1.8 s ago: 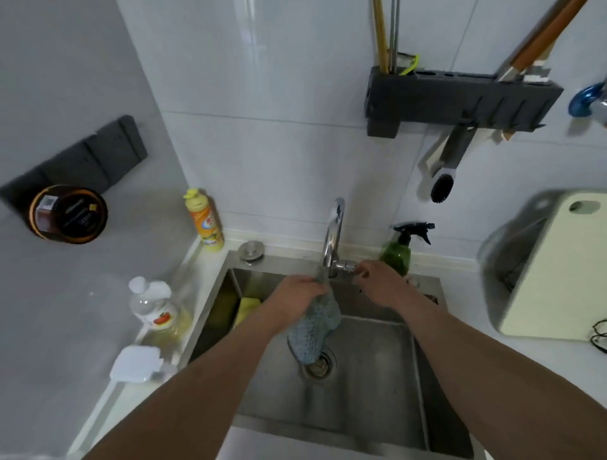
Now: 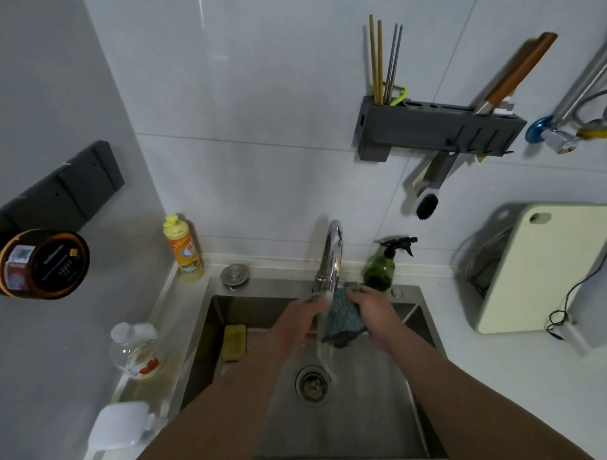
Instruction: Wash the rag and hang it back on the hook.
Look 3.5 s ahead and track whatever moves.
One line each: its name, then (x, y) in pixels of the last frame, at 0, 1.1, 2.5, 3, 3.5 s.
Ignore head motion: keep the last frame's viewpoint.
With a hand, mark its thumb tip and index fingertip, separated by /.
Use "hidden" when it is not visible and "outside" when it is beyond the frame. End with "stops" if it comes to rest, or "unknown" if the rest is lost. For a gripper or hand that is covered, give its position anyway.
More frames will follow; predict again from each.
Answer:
blue-grey knitted rag: (342, 318) (342, 333) (317, 320) (320, 328) (350, 345)
left hand: (330, 301)/(337, 311) (345, 302)/(342, 307) (317, 310)/(320, 318) (315, 308)/(319, 313) unknown
right hand: (345, 293)/(342, 296) (347, 311)/(338, 316) (321, 316)/(322, 299) (317, 309)/(313, 309) (345, 306)/(336, 320)

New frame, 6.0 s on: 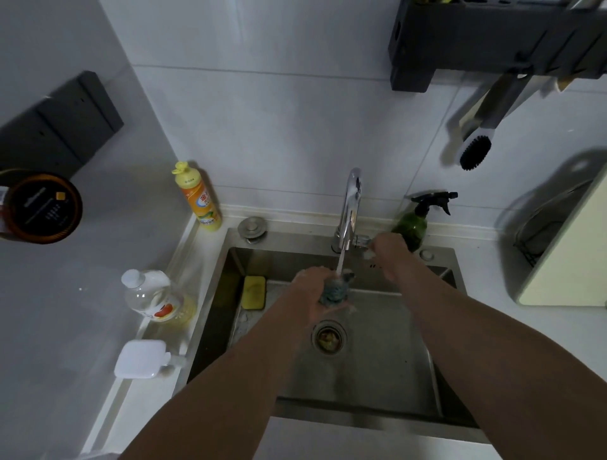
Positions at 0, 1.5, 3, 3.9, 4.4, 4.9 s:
blue-grey knitted rag: (335, 289) (385, 295) (416, 286) hidden hidden hidden
left hand: (336, 278)/(339, 278) (392, 282)/(393, 298) (412, 289)/(407, 277) (459, 269)/(425, 270) (496, 252)/(468, 249) (499, 246)/(467, 258)
right hand: (377, 250)/(370, 252) (398, 258)/(391, 266) (413, 260)/(399, 253) (435, 247)/(429, 272) unknown

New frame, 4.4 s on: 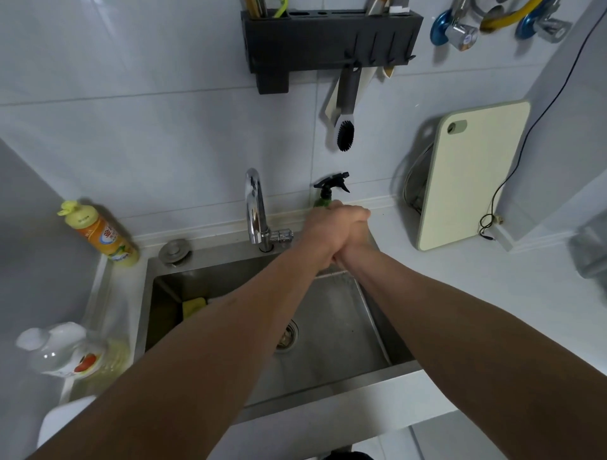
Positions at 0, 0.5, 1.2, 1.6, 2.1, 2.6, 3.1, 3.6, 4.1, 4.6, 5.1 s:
blue-grey knitted rag: hidden hidden (337, 227) (340, 218) (327, 237) (328, 230) (329, 246) (390, 182) (390, 150) (390, 140) (385, 140)
left hand: (369, 211)/(355, 214) (373, 206)/(358, 222) (335, 207)/(326, 223) (336, 197)/(337, 204) (315, 217)/(319, 216) (312, 194)/(318, 208) (358, 148)/(360, 147) (409, 83)/(403, 91) (402, 64)/(404, 73) (384, 67)/(398, 73) (386, 68)/(393, 72)

